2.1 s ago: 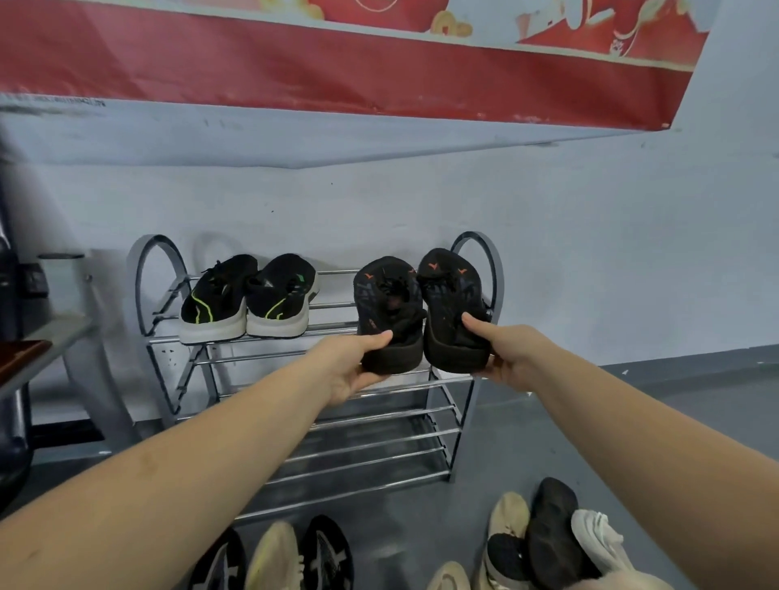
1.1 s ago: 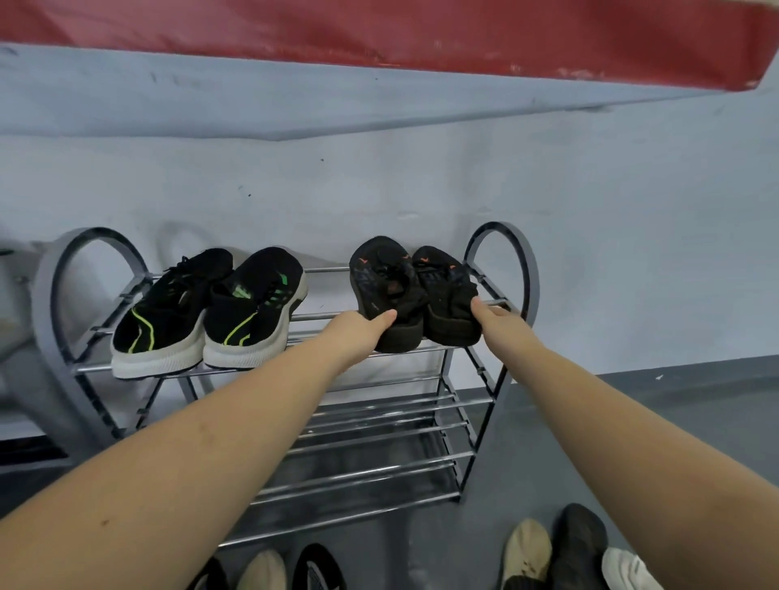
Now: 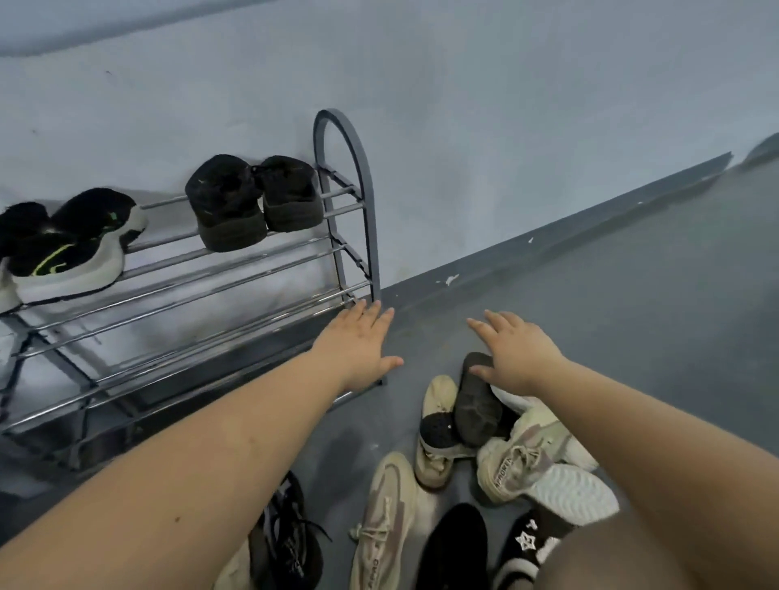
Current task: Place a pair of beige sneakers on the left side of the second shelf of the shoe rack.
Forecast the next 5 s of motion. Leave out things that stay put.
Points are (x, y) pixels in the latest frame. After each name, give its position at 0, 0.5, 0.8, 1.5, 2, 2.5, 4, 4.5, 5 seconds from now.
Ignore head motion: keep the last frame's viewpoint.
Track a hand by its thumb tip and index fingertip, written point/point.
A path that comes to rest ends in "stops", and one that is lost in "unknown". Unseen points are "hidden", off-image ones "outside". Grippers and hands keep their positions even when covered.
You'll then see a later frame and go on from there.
beige sneaker with mauve trim: (523, 453) (523, 453) (523, 453) (531, 448) (515, 423) (350, 445) (328, 526) (324, 523) (319, 524)
beige sneaker with mauve trim: (385, 523) (385, 523) (385, 523) (385, 523) (385, 523) (385, 523) (381, 521) (376, 524) (369, 517)
left hand: (403, 354)/(391, 301) (462, 373)/(450, 336) (482, 402)/(471, 371) (509, 445)/(498, 430) (498, 440)/(481, 429) (343, 465)/(341, 456) (314, 524)/(316, 543) (324, 556)/(310, 530) (311, 587)/(299, 538)
right hand: (466, 363)/(467, 310) (522, 365)/(526, 330) (530, 400)/(535, 373) (549, 415)/(562, 405) (528, 382)/(540, 373) (353, 392)/(370, 370) (365, 531)/(398, 545) (344, 568)/(373, 576) (340, 559)/(365, 571)

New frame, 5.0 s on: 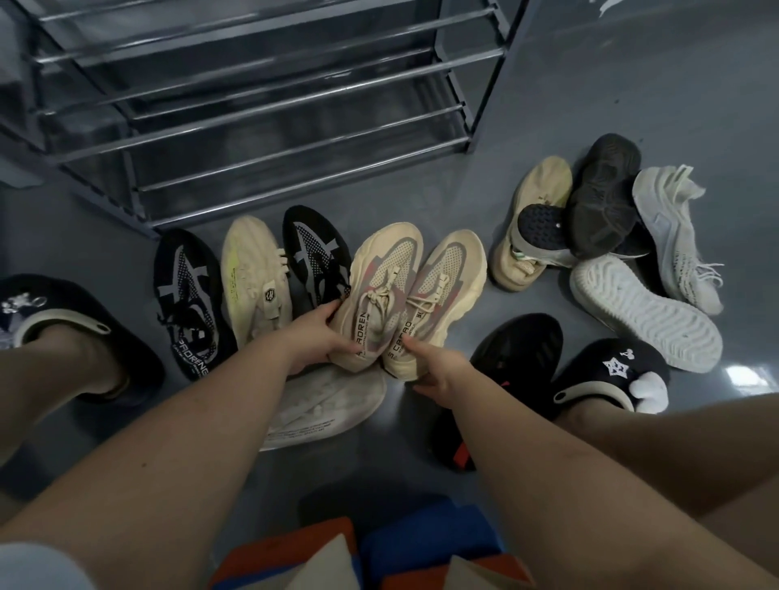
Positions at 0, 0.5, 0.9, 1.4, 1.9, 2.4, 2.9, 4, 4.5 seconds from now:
beige sneaker with mauve trim: (376, 296) (360, 276) (322, 227) (288, 118) (100, 30) outside outside outside outside
beige sneaker with mauve trim: (436, 302) (433, 294) (404, 231) (415, 78) outside outside outside outside outside
left hand: (363, 353)/(346, 302) (349, 317)/(359, 305) (314, 286)/(326, 269) (300, 208)/(320, 194) (117, 153)/(167, 147) outside/(55, 13) outside outside outside
right hand: (396, 334)/(415, 347) (412, 315)/(413, 316) (405, 278)/(402, 261) (423, 159)/(418, 146) (344, 112)/(317, 113) outside outside outside outside

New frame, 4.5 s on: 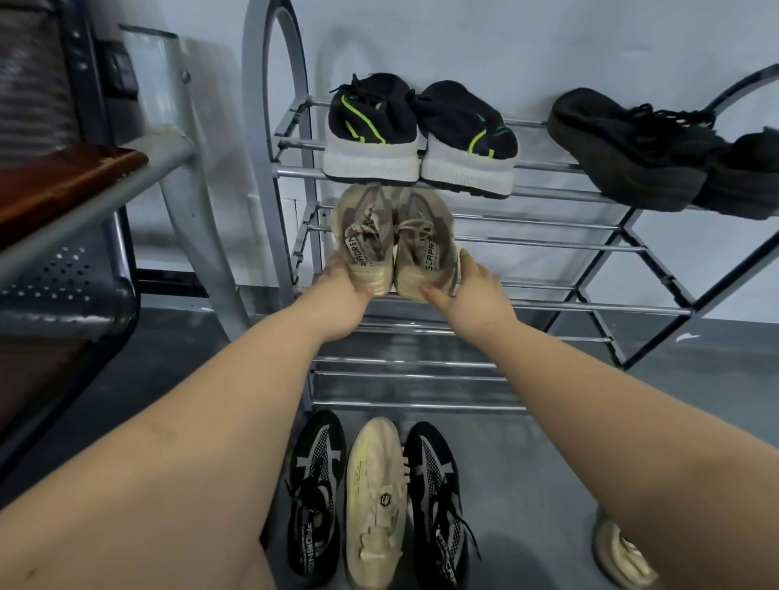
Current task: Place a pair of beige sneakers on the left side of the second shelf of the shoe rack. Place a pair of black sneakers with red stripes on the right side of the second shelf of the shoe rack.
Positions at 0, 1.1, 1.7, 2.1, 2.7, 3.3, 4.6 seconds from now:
beige sneaker with mauve trim: (365, 238) hidden hidden hidden hidden hidden (364, 266)
white knit sneaker: outside outside outside outside outside outside (515, 490)
left hand: (371, 284)/(344, 249) (740, 528)/(738, 444) outside outside outside/(754, 490) outside/(775, 502) (460, 469)/(455, 482)
right hand: (420, 285)/(462, 249) outside outside outside outside outside (508, 481)/(551, 480)

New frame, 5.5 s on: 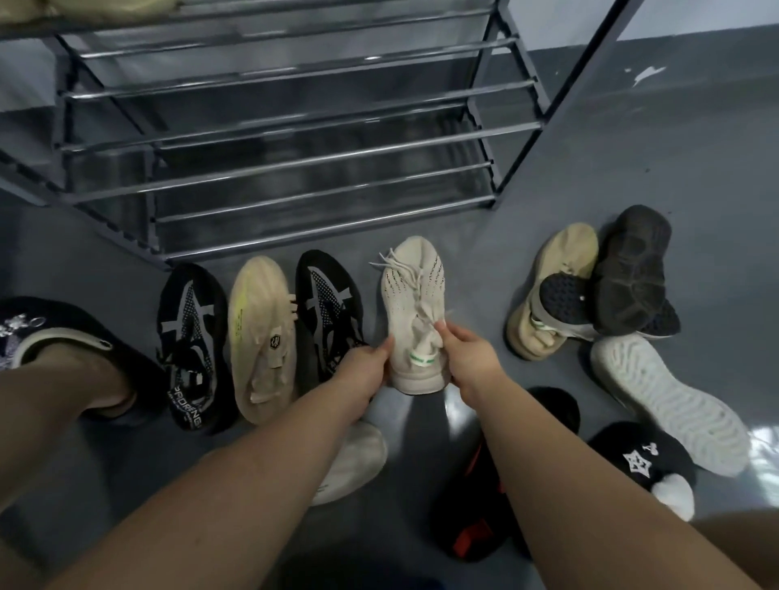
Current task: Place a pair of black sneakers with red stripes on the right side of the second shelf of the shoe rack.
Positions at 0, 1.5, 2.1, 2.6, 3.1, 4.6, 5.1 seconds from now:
white knit sneaker: (414, 315) (402, 304) stops
black sneaker with red stripes: (632, 269) (632, 269) (632, 269) (635, 274) (605, 258) (436, 262) (411, 261)
left hand: (393, 336)/(400, 357) (529, 340)/(534, 280) (594, 317)/(590, 279) (605, 305)/(587, 276) (584, 274)/(581, 245) (390, 231)/(374, 236) (399, 190)/(393, 234)
right hand: (434, 324)/(434, 321) (586, 331)/(618, 291) (651, 322)/(687, 292) (647, 293)/(644, 315) (611, 282)/(594, 297) (582, 69)/(513, 273) (481, 189)/(489, 229)

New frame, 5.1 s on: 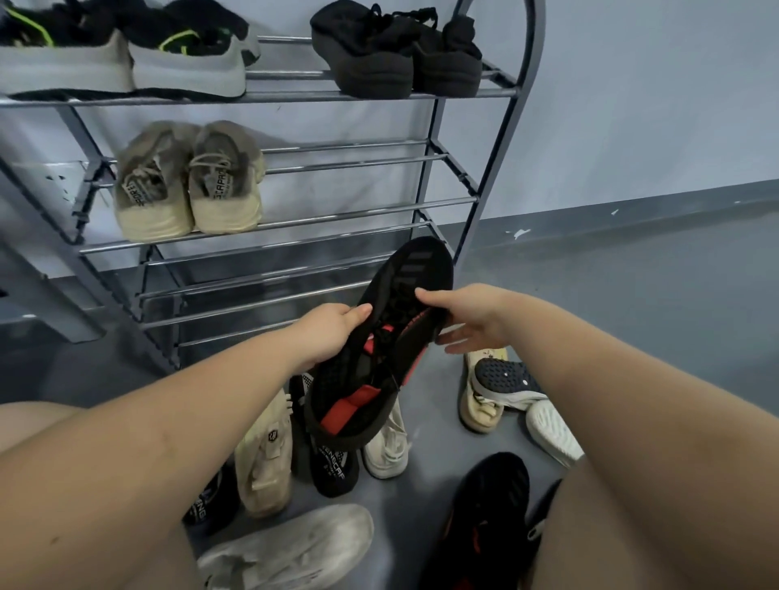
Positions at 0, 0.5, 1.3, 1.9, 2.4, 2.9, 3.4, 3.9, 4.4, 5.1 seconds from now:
black sneaker with red stripes: (380, 343) (400, 327) (417, 396) (425, 383) (425, 389) stops
black sneaker with red stripes: (480, 523) (480, 523) (480, 523) (480, 523) (480, 523) (480, 523) (480, 523) (480, 523) (475, 533) (452, 456)
left hand: (370, 301)/(368, 327) (381, 292)/(394, 325) (397, 400)/(411, 401) (413, 396)/(418, 390) (418, 406)/(410, 396) (399, 435)/(399, 391) (435, 469)/(440, 424) (473, 479)/(464, 454) (473, 501)/(461, 487) (435, 411)/(430, 417)
right hand: (410, 297)/(420, 318) (409, 308)/(412, 326) (433, 380)/(429, 400) (441, 379)/(439, 387) (445, 390)/(448, 392) (436, 420)/(435, 380) (528, 488)/(528, 437) (515, 466)/(522, 434) (510, 453)/(523, 461) (486, 351)/(492, 366)

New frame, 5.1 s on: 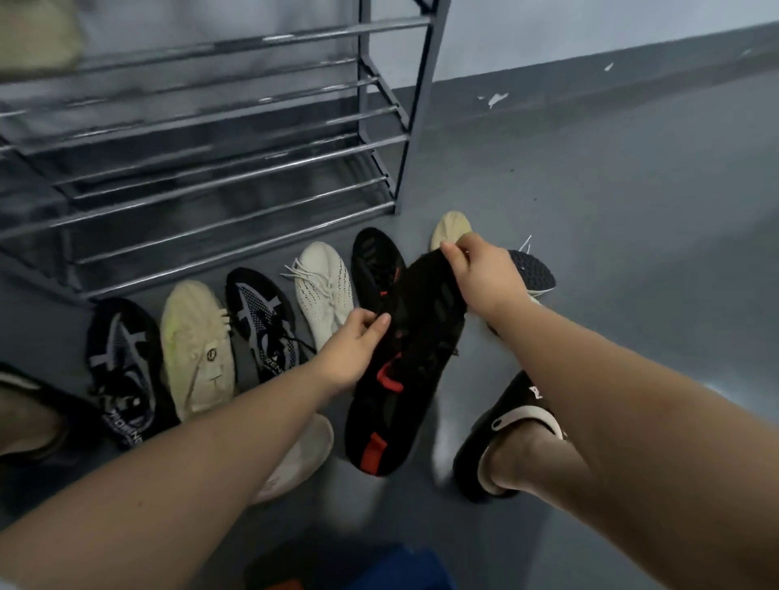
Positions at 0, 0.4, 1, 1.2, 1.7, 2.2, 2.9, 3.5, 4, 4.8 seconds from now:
black sneaker with red stripes: (377, 268) (377, 268) (377, 268) (377, 268) (377, 268) (377, 288) (369, 287) (351, 275) (355, 253) (439, 85)
black sneaker with red stripes: (405, 361) (322, 315) (313, 292) (319, 287) (313, 286) (322, 298) (315, 296) (284, 293) (270, 273) (261, 78)
left hand: (386, 314)/(382, 321) (284, 258)/(286, 279) (294, 282)/(321, 296) (334, 320)/(335, 309) (329, 318)/(318, 304) (339, 330)/(316, 313) (325, 326)/(310, 309) (297, 325)/(290, 309) (290, 303)/(283, 291) (297, 141)/(300, 132)
right hand: (444, 238)/(452, 258) (363, 254)/(356, 296) (333, 281)/(332, 292) (338, 272)/(337, 286) (396, 311)/(421, 318) (382, 326)/(399, 345) (371, 322)/(393, 321) (361, 319)/(377, 313) (364, 297)/(388, 290) (433, 158)/(430, 173)

